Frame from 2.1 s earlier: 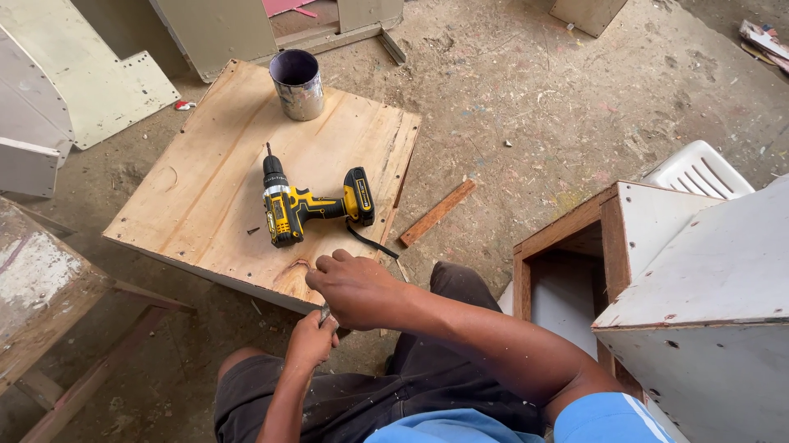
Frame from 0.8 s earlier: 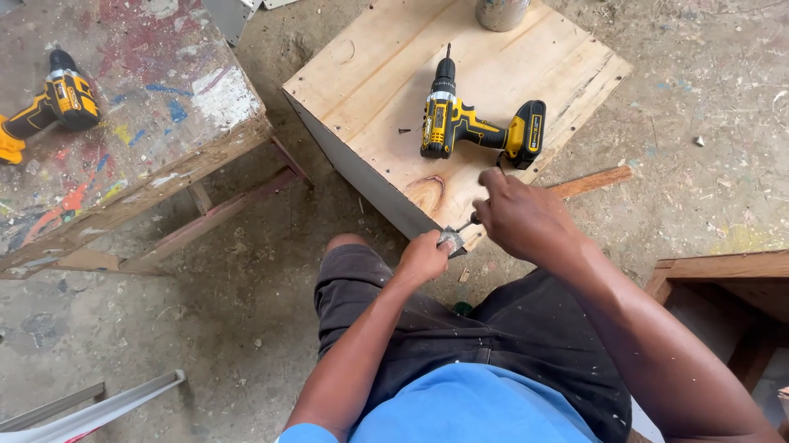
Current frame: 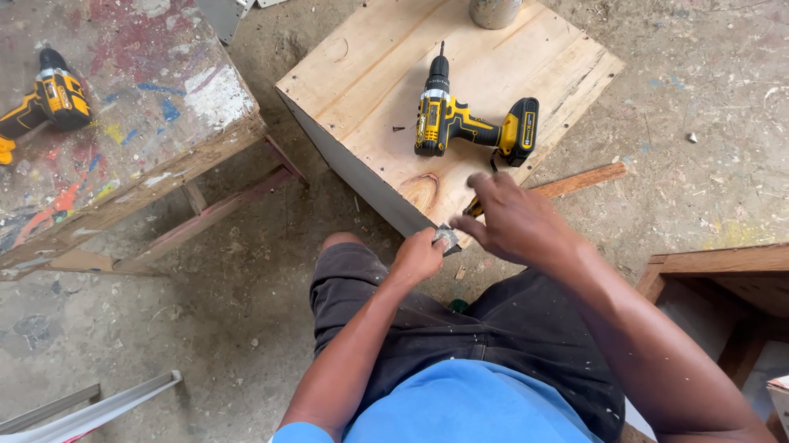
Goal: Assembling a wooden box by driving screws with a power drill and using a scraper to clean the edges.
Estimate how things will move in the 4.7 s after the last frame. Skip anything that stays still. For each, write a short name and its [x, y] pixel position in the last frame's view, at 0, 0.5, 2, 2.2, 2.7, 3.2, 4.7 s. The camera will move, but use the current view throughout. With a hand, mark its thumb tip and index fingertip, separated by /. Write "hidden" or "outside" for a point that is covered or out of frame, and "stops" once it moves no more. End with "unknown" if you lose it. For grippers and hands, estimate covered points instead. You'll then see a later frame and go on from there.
left hand: [441, 238]/[429, 232] [439, 243]/[435, 253] [440, 242]/[431, 240] [440, 242]/[433, 244] [442, 243]/[434, 242] [440, 244]/[434, 244] [442, 236]/[428, 233]
right hand: [465, 211]/[475, 191] [455, 216]/[472, 205] [473, 226]/[461, 206] [461, 199]/[485, 178] [463, 227]/[469, 195] [461, 229]/[459, 205] [460, 223]/[460, 211]

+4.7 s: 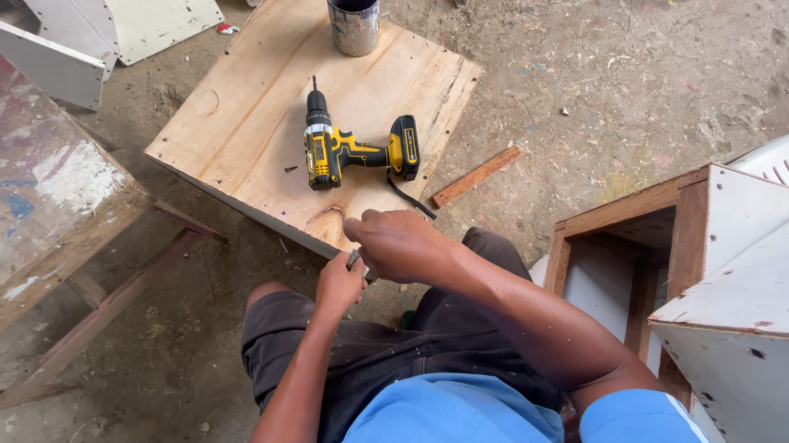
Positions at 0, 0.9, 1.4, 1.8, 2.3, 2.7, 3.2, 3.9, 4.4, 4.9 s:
yellow and black screwdriver: hidden hidden hidden hidden [393, 223] [431, 212] stops
metal scraper with wooden handle: [353, 261] [355, 266] [354, 264] [351, 265] [304, 294] [314, 271] [311, 258] [311, 254] stops
left hand: [360, 260]/[348, 260] [360, 260]/[345, 255] [362, 258]/[346, 259] [361, 255]/[343, 261] [364, 259]/[360, 247] [364, 261]/[361, 257] stops
right hand: [364, 249]/[362, 236] [359, 249]/[361, 222] [376, 251]/[361, 231] [364, 239]/[368, 218] [391, 234]/[381, 210] [437, 219]/[427, 190] [441, 221]/[435, 194] stops

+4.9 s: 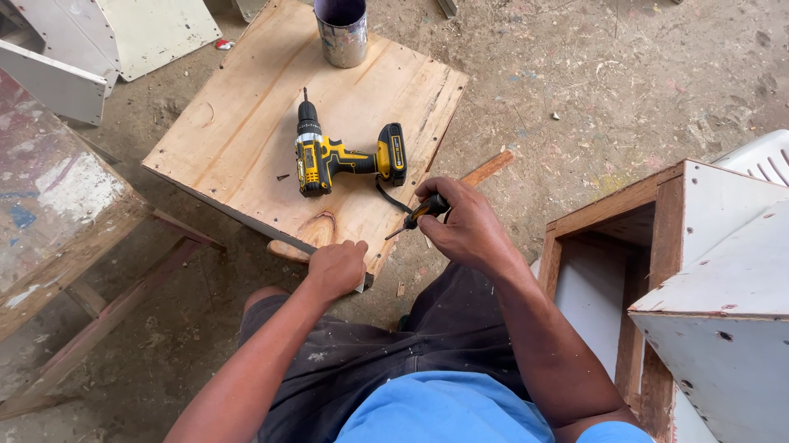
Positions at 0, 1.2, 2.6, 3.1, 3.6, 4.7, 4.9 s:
yellow and black screwdriver: [420, 214] [456, 166] [375, 115] [366, 113] stops
metal scraper with wooden handle: [304, 256] [270, 245] [275, 118] [266, 142] [264, 134] [419, 271] [406, 276]
left hand: [359, 260]/[357, 258] [312, 207]/[315, 216] [275, 118]/[267, 111] [257, 143]/[259, 146] [279, 161]/[265, 140] [347, 248]/[309, 251] [347, 240]/[308, 246]
right hand: [425, 220]/[419, 197] [483, 151]/[478, 161] [377, 110]/[381, 107] [372, 114]/[373, 104] [394, 203]/[393, 196] [390, 237]/[394, 243] [372, 253]/[379, 255]

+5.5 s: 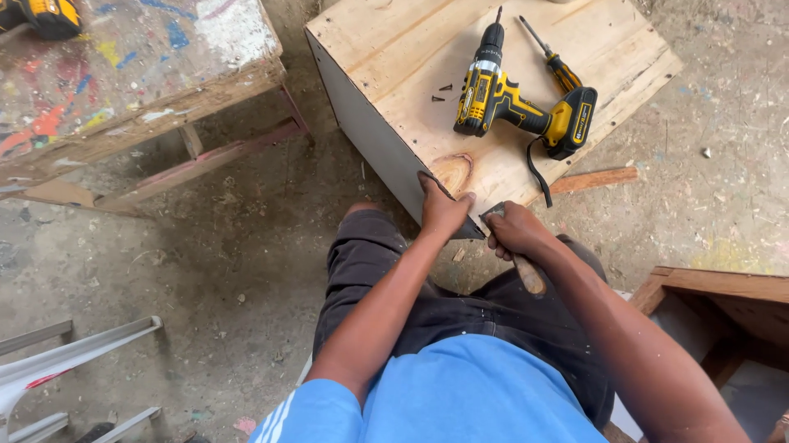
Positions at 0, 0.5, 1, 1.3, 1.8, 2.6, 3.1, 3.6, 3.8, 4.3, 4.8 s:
metal scraper with wooden handle: [515, 252] [477, 206] [492, 259] [535, 241] [535, 226] [530, 221] [516, 255] [512, 261] [513, 262] [477, 205] [502, 262]
right hand: [487, 217]/[490, 232] [496, 217]/[486, 209] [485, 220]/[481, 233] [515, 212]/[510, 222] [512, 228]/[503, 219] [506, 232]/[503, 225] [486, 218]/[491, 236] [493, 222]/[492, 237] [492, 220]/[492, 236] [492, 218]/[484, 209] [485, 221]/[488, 231]

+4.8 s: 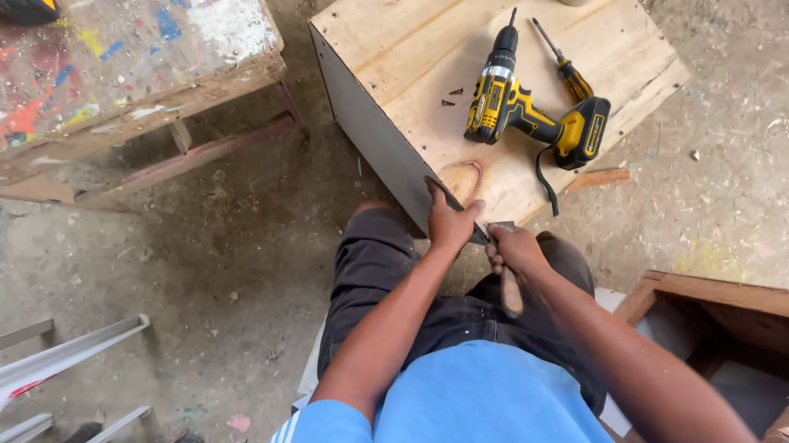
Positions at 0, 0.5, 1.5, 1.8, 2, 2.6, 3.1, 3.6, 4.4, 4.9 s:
yellow and black cordless drill with wrist strap: [525, 114] [525, 114] [525, 114] [525, 114] [525, 114] [525, 114] [525, 114] [525, 114] [643, 198] [596, 311]
metal scraper with wooden handle: [507, 271] [517, 267] [498, 226] [519, 252] [548, 257] [520, 238] [560, 72] [538, 78] stops
left hand: [481, 204]/[430, 182] [483, 205]/[431, 182] [479, 203]/[431, 181] [478, 202]/[433, 178] [499, 225]/[436, 189] [455, 218]/[437, 197] [444, 115]/[446, 93] [440, 107]/[435, 110] [431, 114]/[426, 116] [492, 175]/[498, 175]
right hand: [491, 229]/[493, 239] [498, 231]/[498, 244] [489, 228]/[498, 230] [520, 210]/[523, 224] [562, 211]/[549, 217] [527, 208]/[526, 201] [591, 40]/[595, 31] [518, 126]/[531, 81] [594, 206]/[618, 176] [568, 305]/[585, 279]

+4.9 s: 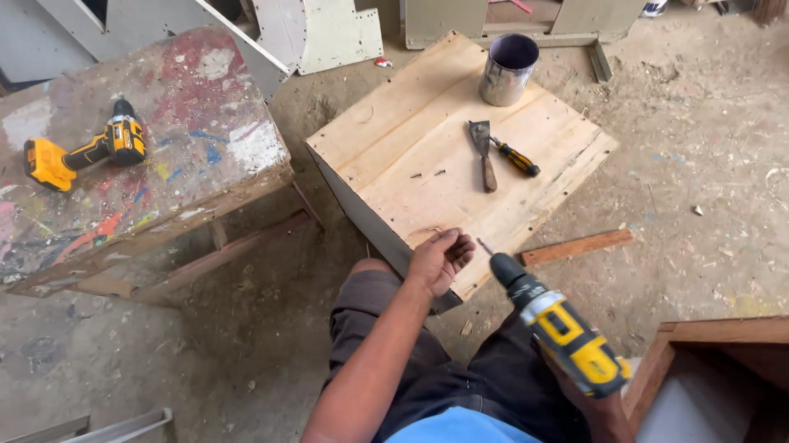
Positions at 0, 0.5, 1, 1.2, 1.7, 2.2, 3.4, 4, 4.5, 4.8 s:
yellow and black cordless drill with wrist strap: [570, 345] [545, 359] [539, 409] [540, 403] [538, 380] [530, 291] [496, 253] stops
left hand: [454, 230]/[460, 230] [459, 249]/[464, 255] [459, 298]/[466, 303] [457, 297]/[469, 302] [455, 289]/[467, 294] [436, 251]/[440, 276] [472, 222]/[486, 231] [475, 222]/[487, 232] [472, 226]/[485, 234] [471, 230]/[484, 237]
right hand: [548, 345]/[556, 316] [538, 358]/[545, 328] [542, 403]/[525, 365] [541, 403]/[523, 362] [533, 391]/[516, 343] [521, 323]/[525, 304] [501, 289]/[505, 278] [505, 285]/[505, 277] [502, 291]/[502, 281] [498, 288]/[504, 276]

